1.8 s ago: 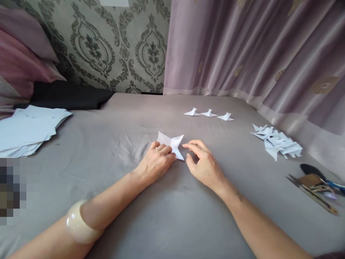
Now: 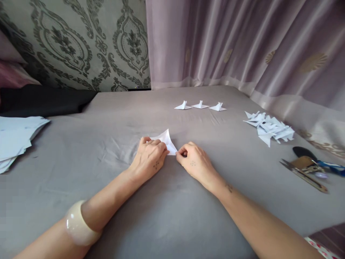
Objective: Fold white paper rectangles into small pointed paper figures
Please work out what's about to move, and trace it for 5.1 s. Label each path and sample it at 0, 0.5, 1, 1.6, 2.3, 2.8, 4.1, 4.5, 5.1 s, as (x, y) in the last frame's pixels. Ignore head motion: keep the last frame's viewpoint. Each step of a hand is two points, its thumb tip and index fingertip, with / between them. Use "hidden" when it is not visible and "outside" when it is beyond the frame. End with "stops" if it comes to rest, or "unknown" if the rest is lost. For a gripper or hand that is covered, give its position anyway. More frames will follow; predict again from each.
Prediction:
left hand: (166, 150)/(164, 154) (167, 150)/(163, 153) (167, 150)/(163, 153) (161, 150)/(161, 149) (162, 150)/(161, 151) (156, 153)/(158, 148) (156, 148)/(156, 152) (156, 149)/(155, 152) (163, 156)/(166, 156)
right hand: (180, 154)/(180, 159) (186, 153)/(183, 155) (172, 165)/(172, 159) (169, 167)/(169, 155) (172, 162)/(169, 155) (174, 154)/(171, 157) (169, 144)/(168, 148) (170, 145)/(168, 147) (169, 144)/(165, 144)

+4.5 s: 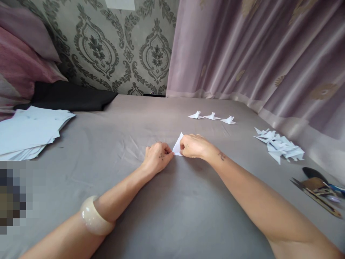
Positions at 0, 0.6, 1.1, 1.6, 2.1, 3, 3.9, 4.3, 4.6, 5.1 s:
partly folded white paper figure: (179, 145) (178, 146) (186, 145) (184, 145) (183, 146) (180, 146) (181, 146) (181, 142) (184, 147) (184, 150)
left hand: (172, 153)/(171, 156) (181, 161)/(182, 161) (182, 163)/(183, 159) (181, 164)/(182, 160) (172, 156)/(173, 154) (163, 152)/(168, 152) (163, 152)/(169, 152) (165, 152)/(173, 152) (170, 157)/(176, 158) (174, 157)/(180, 154)
right hand: (187, 151)/(183, 153) (186, 150)/(181, 150) (195, 160)/(188, 156) (192, 163)/(183, 154) (192, 164)/(183, 156) (184, 166)/(178, 159) (183, 168)/(177, 159) (187, 160)/(176, 147) (185, 156)/(191, 144) (192, 152)/(186, 143)

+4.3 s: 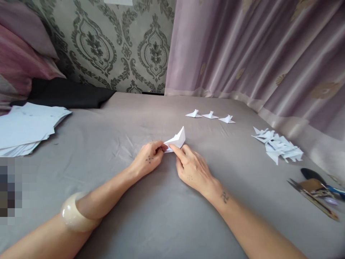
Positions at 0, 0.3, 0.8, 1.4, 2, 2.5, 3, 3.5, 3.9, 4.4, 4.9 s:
partly folded white paper figure: (177, 141) (180, 146) (180, 148) (172, 147) (173, 145) stops
left hand: (160, 150)/(168, 151) (164, 155)/(171, 157) (168, 155)/(175, 153) (172, 158)/(174, 159) (175, 153)/(173, 158) (175, 153)/(173, 157) (176, 153)/(173, 157) (176, 153)/(172, 158) (172, 152)/(170, 155) (168, 152)/(170, 151) (167, 151)/(169, 152)
right hand: (182, 159)/(171, 146) (181, 154)/(186, 143) (187, 151)/(182, 142) (189, 162)/(182, 162) (185, 158)/(184, 163) (193, 162)/(186, 160) (193, 168)/(182, 166) (188, 167)/(177, 165) (185, 169)/(176, 161) (180, 167)/(174, 160) (178, 167)/(176, 163)

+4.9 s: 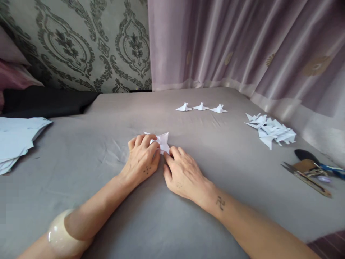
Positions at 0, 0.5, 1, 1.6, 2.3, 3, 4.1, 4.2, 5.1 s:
partly folded white paper figure: (162, 142) (166, 144) (170, 144) (168, 144) (169, 145) (170, 143) (167, 146) (167, 147) (167, 150)
left hand: (156, 150)/(158, 151) (158, 152)/(159, 155) (153, 159)/(160, 155) (156, 158)/(157, 161) (159, 157)/(159, 158) (159, 154)/(160, 160) (156, 158)/(162, 159) (157, 159)/(161, 162) (173, 172)/(166, 161)
right hand: (167, 165)/(166, 161) (176, 160)/(173, 157) (174, 157)/(171, 160) (171, 155)/(171, 162) (174, 154)/(174, 162) (169, 154)/(174, 161) (167, 153)/(169, 151) (167, 154)/(169, 151) unknown

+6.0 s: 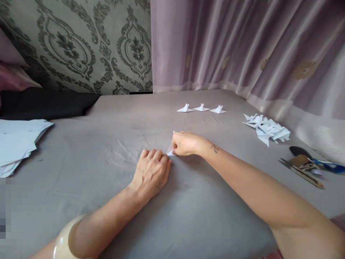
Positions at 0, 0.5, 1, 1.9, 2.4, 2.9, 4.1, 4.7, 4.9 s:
partly folded white paper figure: (172, 147) (171, 147) (171, 149) (182, 145) (180, 144) (181, 143) (176, 143) stops
left hand: (171, 161)/(165, 166) (172, 163)/(165, 167) (175, 164)/(171, 157) (181, 169)/(169, 164) (180, 165)/(170, 164) (182, 167)/(173, 165) (183, 171)/(180, 158) (180, 173)/(178, 158) (176, 168)/(175, 160)
right hand: (177, 152)/(177, 154) (173, 152)/(176, 153) (175, 153)/(176, 152) (199, 138)/(199, 144) (192, 153)/(187, 151) (192, 154)/(187, 151) (185, 162)/(179, 152) (184, 165)/(176, 154) (182, 166)/(176, 154)

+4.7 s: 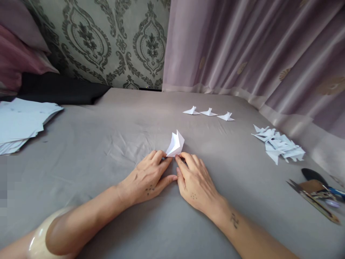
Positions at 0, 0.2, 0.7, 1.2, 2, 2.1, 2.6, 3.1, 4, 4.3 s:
partly folded white paper figure: (175, 145) (175, 145) (176, 145) (174, 145) (173, 144) (173, 144) (173, 144) (179, 145) (187, 154) (183, 156)
left hand: (176, 177)/(175, 161) (172, 171)/(173, 163) (161, 160)/(167, 162) (159, 156)/(164, 159) (157, 150)/(162, 152) (157, 150)/(162, 152) (157, 150)/(163, 152) (161, 152)/(165, 149) (170, 149)/(167, 138) (178, 157)/(173, 146)
right hand: (180, 169)/(174, 157) (179, 170)/(174, 156) (176, 171)/(172, 159) (174, 170)/(171, 159) (170, 169)/(167, 158) (170, 169)/(166, 158) (169, 169)/(164, 157) (195, 155)/(193, 145) (201, 147)/(196, 153) (195, 149)/(190, 152)

